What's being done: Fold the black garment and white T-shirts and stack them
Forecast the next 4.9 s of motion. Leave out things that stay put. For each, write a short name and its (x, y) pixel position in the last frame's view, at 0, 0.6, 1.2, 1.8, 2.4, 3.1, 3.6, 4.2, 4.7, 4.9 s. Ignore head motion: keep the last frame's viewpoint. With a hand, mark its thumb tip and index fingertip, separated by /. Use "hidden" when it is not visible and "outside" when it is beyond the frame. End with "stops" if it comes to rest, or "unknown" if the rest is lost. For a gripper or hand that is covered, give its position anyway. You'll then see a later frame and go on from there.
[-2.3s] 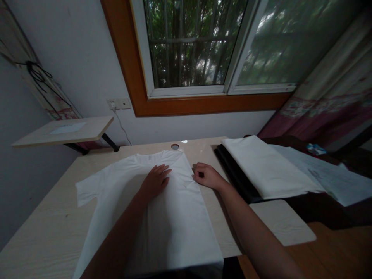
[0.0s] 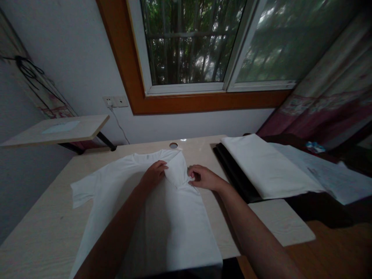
white T-shirt: (149, 212) (149, 212) (150, 212) (149, 212) (149, 212) (150, 215) (160, 216) (159, 213) stops
left hand: (161, 171)/(169, 169) (162, 172)/(169, 170) (161, 172)/(168, 169) (166, 173)/(172, 170) (167, 174)/(173, 169) (157, 168)/(163, 163) (138, 173)/(137, 164) (139, 169)/(137, 161) stops
right hand: (191, 183)/(191, 179) (192, 182)/(190, 179) (183, 182)/(185, 182) (183, 177)/(179, 168) (180, 170)/(180, 162) (170, 169)/(176, 159) (181, 171)/(185, 160) (181, 161)/(186, 153) stops

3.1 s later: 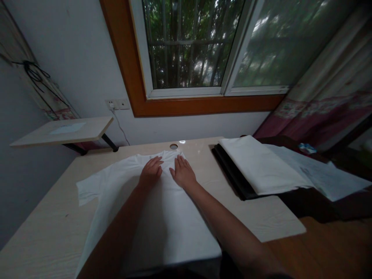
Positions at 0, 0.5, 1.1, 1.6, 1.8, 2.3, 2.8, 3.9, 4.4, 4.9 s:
white T-shirt: (152, 212) (161, 214) (160, 211) (160, 208) (161, 209) (161, 209) (161, 209) (161, 209) (160, 211) (159, 211)
left hand: (159, 167)/(165, 163) (141, 172)/(139, 164) (141, 169)/(139, 161) stops
right hand: (171, 169)/(177, 159) (182, 170)/(186, 160) (182, 161)/(186, 154) stops

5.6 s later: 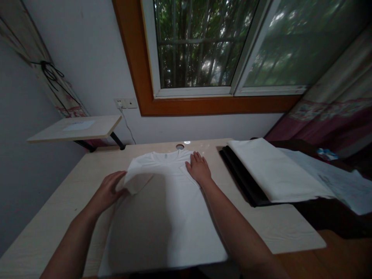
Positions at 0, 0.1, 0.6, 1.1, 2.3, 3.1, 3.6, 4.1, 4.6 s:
left hand: (127, 187)/(126, 173) (127, 192)/(125, 176) (124, 191)/(124, 177) (124, 191)/(126, 179) (126, 193)/(131, 183) (123, 194)/(132, 184) (124, 185)/(128, 172) (154, 178)/(151, 167) (153, 171)/(150, 161)
right hand: (187, 163)/(192, 155) (188, 163)/(191, 155) (169, 170)/(168, 170) (149, 177)/(150, 175) (137, 199)/(141, 191) (145, 199)/(145, 197) (188, 173)/(182, 169) (193, 171)/(194, 161) (191, 165)/(194, 156)

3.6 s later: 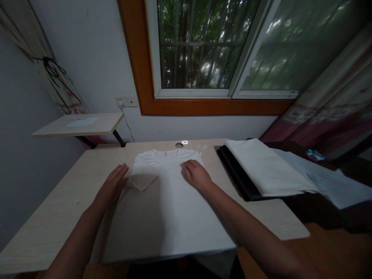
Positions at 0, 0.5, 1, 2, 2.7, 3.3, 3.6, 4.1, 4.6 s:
white T-shirt: (166, 208) (168, 206) (168, 202) (169, 196) (169, 195) (169, 194) (169, 192) (169, 188) (169, 186)
left hand: (126, 179)/(129, 168) (155, 174)/(151, 163) (154, 168)/(150, 158) unknown
right hand: (187, 170)/(181, 166) (192, 168)/(193, 159) (190, 162)/(193, 154) (189, 157)/(192, 149) unknown

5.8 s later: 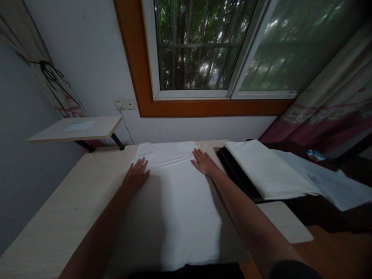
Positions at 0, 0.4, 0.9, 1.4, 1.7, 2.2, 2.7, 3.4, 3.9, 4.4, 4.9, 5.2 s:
left hand: (149, 172)/(148, 162) (149, 167)/(148, 158) (143, 171)/(145, 165) (161, 170)/(161, 162) (158, 175)/(159, 165) (140, 185)/(143, 175) (167, 187)/(166, 176) (146, 196)/(146, 184) (146, 196)/(146, 184) stops
right hand: (192, 161)/(193, 153) (191, 156)/(192, 149) (199, 161)/(199, 152) (176, 165)/(177, 156) (178, 169)/(180, 161) (204, 176)/(202, 168) (169, 186)/(172, 173) (214, 198)/(213, 185) (182, 182)/(185, 170) (196, 180)/(196, 171) stops

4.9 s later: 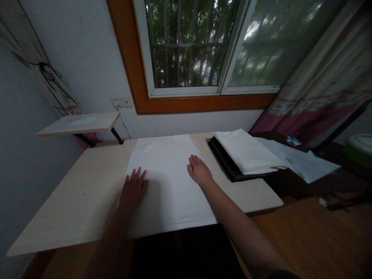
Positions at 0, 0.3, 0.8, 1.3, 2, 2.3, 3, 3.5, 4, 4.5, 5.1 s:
white T-shirt: (165, 172) (165, 172) (165, 172) (165, 172) (165, 173) (165, 174) (165, 174) (165, 175) (167, 182) stops
left hand: (146, 182)/(146, 172) (146, 182)/(145, 172) (146, 182)/(146, 172) (146, 182)/(146, 172) (145, 188)/(145, 176) (145, 192)/(145, 179) (146, 173)/(145, 164) (148, 170)/(147, 161) (148, 175)/(147, 165) (148, 175)/(147, 165) (148, 178)/(147, 167)

